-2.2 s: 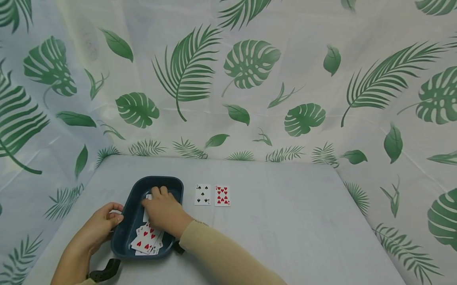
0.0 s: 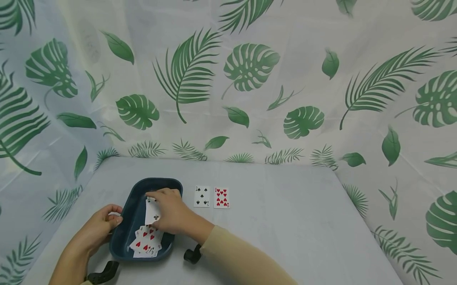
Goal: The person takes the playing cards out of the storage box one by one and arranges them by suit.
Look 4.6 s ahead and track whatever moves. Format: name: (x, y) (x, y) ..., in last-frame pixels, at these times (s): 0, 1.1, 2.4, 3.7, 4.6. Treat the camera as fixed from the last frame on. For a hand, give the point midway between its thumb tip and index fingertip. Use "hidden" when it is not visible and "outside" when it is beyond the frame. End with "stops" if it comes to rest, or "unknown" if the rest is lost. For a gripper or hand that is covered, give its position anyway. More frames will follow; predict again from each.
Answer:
two of clubs playing card: (154, 211) (174, 207) (213, 203) (237, 198) (240, 199)
right hand: (156, 208) (177, 204) (216, 201) (240, 196) (243, 198)

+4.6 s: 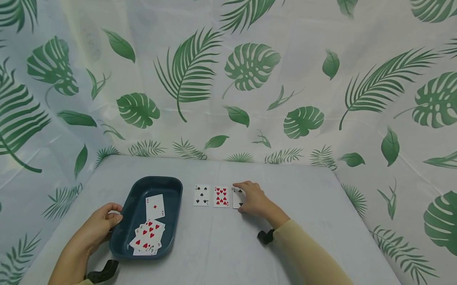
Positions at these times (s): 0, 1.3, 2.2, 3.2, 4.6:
right hand: (243, 197) (233, 195) (209, 200) (174, 208) (159, 209)

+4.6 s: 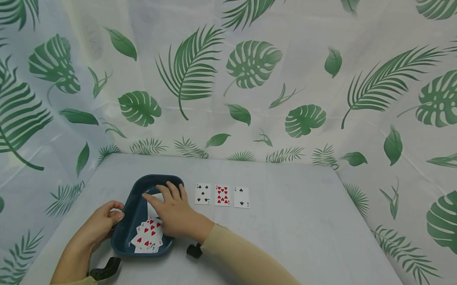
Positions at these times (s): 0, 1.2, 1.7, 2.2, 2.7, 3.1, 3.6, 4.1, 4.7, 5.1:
right hand: (160, 207) (153, 206) (154, 207) (156, 208) (156, 214) (156, 212) (156, 205) (156, 199) (153, 198) (151, 197)

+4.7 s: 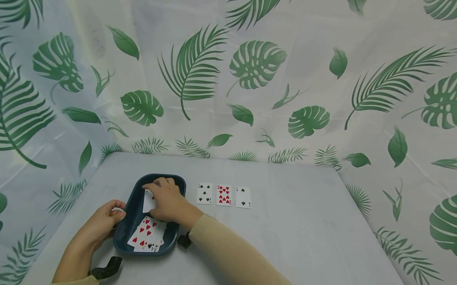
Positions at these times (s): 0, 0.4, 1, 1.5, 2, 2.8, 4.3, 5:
ace of diamonds playing card: (152, 200) (152, 198) (157, 194) (169, 196) (185, 199) (216, 203) (254, 203) (263, 200)
right hand: (155, 197) (153, 197) (160, 193) (172, 195) (188, 198) (221, 202) (258, 202) (266, 198)

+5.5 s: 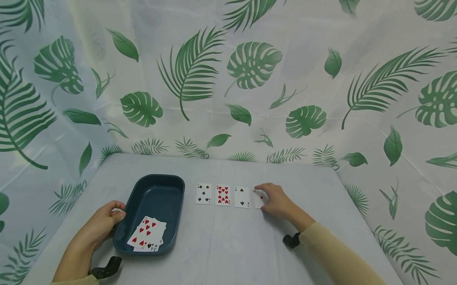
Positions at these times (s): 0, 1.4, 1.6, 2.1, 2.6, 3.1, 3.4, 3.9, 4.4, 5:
right hand: (266, 197) (225, 197) (214, 200) (184, 212) (157, 221) (144, 231) stops

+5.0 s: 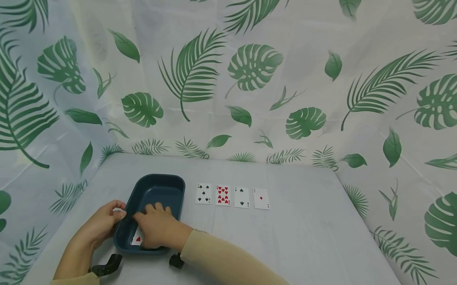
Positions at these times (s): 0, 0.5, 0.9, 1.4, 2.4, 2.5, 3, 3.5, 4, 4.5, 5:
seven of hearts playing card: (143, 233) (141, 229) (141, 226) (144, 223) (173, 222) (177, 221) (202, 221) (218, 219) stops
right hand: (144, 232) (144, 228) (142, 226) (148, 221) (176, 220) (181, 220) (206, 219) (223, 217) (228, 217) (228, 218) (226, 215)

